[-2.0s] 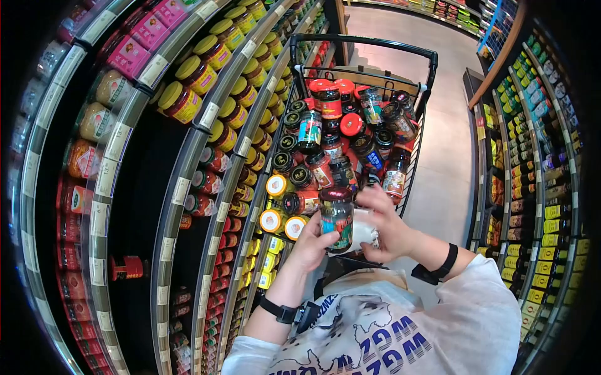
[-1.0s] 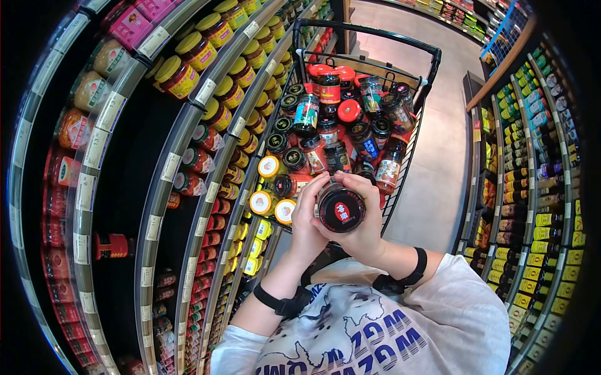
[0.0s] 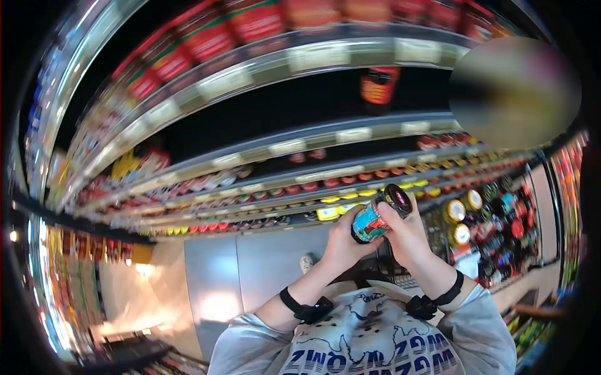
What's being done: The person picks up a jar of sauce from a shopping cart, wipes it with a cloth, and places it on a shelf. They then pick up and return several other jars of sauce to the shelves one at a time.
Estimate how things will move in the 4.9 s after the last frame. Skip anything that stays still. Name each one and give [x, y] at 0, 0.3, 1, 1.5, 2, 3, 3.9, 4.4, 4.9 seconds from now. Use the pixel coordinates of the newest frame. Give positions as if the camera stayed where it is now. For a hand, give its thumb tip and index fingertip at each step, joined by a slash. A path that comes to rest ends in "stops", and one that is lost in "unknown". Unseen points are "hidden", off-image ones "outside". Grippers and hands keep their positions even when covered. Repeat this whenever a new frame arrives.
teal-label sauce jar with black and red lid: [379, 215] [281, 206] [255, 168] [258, 170] hidden hidden hidden hidden hidden
left hand: [381, 240]/[362, 206] [293, 227]/[277, 201] [249, 206]/[234, 182] [250, 197]/[235, 173] [256, 190]/[235, 169] [261, 202]/[255, 184] [426, 250]/[426, 246] [439, 246]/[442, 242] [441, 244]/[443, 240]
right hand: [380, 208]/[391, 193] [269, 217]/[282, 187] [248, 174]/[255, 156] [250, 170]/[258, 156] [251, 164]/[261, 151] [270, 188]/[276, 170] [493, 283]/[495, 283] [503, 251]/[521, 246] [503, 254]/[519, 252]

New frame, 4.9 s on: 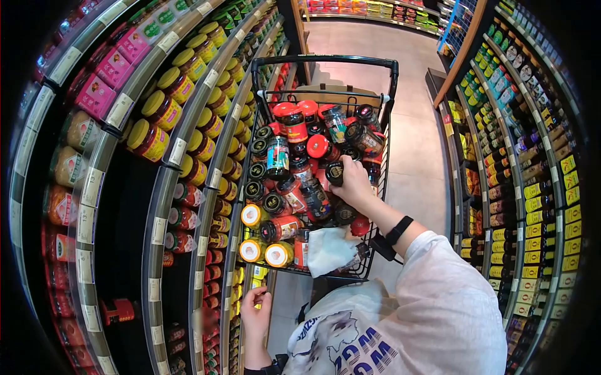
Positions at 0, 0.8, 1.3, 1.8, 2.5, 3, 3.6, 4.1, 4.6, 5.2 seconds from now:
blue-label beef sauce jar: [339, 173] [309, 244] [304, 262] [303, 264] [304, 259] [309, 260] [308, 259] [294, 267] [227, 334] [213, 374]
left hand: [267, 295]/[265, 290] [329, 272]/[298, 236] [307, 279]/[302, 255] [302, 275]/[277, 257] [306, 280]/[285, 250] [274, 265]/[320, 265] [275, 258]/[324, 272] [266, 264]/[314, 275] [234, 308]/[269, 305] [226, 359]/[237, 347]
right hand: [333, 187]/[342, 160] [300, 242]/[312, 203] [312, 234]/[305, 223] [317, 254]/[308, 221] [329, 249]/[306, 216] [315, 242]/[297, 217] [298, 241]/[301, 219] [287, 247]/[291, 224] [230, 311]/[230, 284] [209, 367]/[204, 343]

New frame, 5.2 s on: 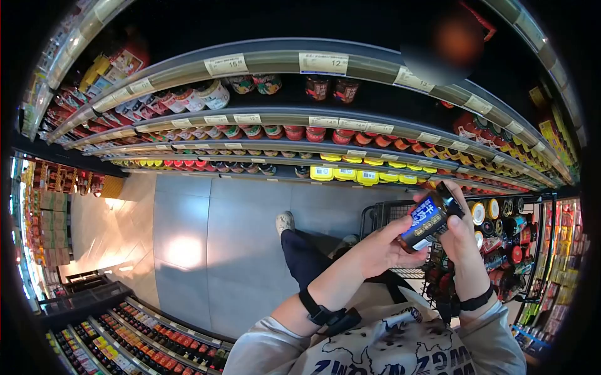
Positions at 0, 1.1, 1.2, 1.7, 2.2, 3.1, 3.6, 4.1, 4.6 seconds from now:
blue-label beef sauce jar: [429, 217] [374, 216] [377, 218] [376, 218] [377, 216] [383, 216] [384, 213] [386, 206] [346, 198]
right hand: [454, 219]/[437, 181] [391, 217]/[388, 194] unknown

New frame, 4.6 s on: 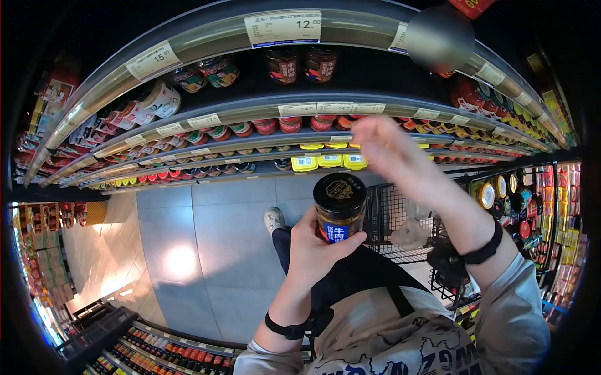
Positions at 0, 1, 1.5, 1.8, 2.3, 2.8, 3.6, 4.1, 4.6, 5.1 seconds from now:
blue-label beef sauce jar: [340, 208] [327, 219] [333, 221] [330, 222] [332, 221] [336, 220] [324, 226] [315, 229] [306, 228] [319, 230]
red-label beef sauce jar: [321, 65] [333, 64] [341, 62] [344, 61] [345, 63] [345, 63] [338, 65] [330, 70] [322, 75] [296, 67]
red-label beef sauce jar: [283, 67] [283, 67] [283, 67] [283, 67] [283, 67] [283, 67] [283, 67] [279, 65] [282, 52] hidden
left hand: [362, 235]/[343, 205] [344, 243]/[330, 213] [349, 244]/[335, 215] [346, 246]/[331, 216] [348, 244]/[335, 214] [352, 243]/[339, 215] unknown
right hand: [356, 153]/[357, 134] [329, 70]/[332, 56] [333, 70]/[336, 42] [331, 67]/[347, 40] [339, 63]/[345, 49] [338, 64]/[346, 48] [325, 77]/[358, 39] [278, 63]/[279, 30] [302, 55]/[306, 21] [283, 75]/[297, 45]

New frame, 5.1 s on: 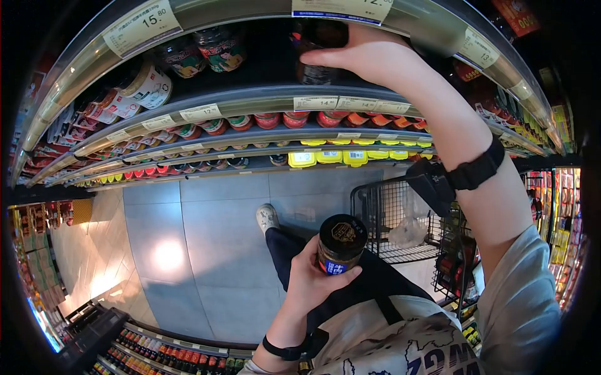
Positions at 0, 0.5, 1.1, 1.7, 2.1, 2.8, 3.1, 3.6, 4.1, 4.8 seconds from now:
blue-label beef sauce jar: [341, 245] [348, 245] [349, 239] [349, 234] [373, 208] [409, 212] [409, 210] [408, 208] [402, 189] [370, 64]
red-label beef sauce jar: [321, 53] [312, 54] [310, 55] [315, 57] stops
right hand: [306, 61]/[322, 28] [291, 64]/[319, 33] [293, 52]/[307, 20] [309, 57]/[332, 39] [385, 210]/[373, 179] [406, 198]/[398, 182] [408, 197]/[395, 173] [419, 191]/[392, 165] [414, 211]/[399, 150] [363, 73]/[367, 32]

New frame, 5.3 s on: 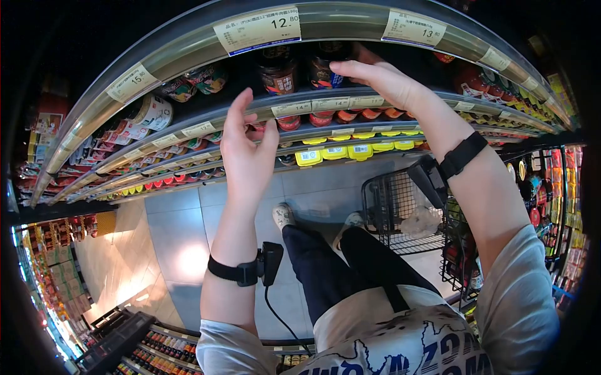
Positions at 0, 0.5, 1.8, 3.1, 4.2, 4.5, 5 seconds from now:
dark sauce jar with black and gold lid: hidden hidden hidden hidden [546, 258] [560, 278] [553, 274]
left hand: [271, 123]/[251, 93] [292, 81]/[261, 67] [294, 84]/[259, 65] [390, 139]/[393, 91] [484, 234]/[487, 218] [524, 261]/[537, 241] [532, 276]/[561, 251]
right hand: [336, 65]/[334, 45] [336, 54]/[330, 46] [340, 52]/[334, 48] [454, 149]/[447, 132] [541, 257]/[552, 260] [552, 279]/[568, 271] [555, 289]/[566, 269]

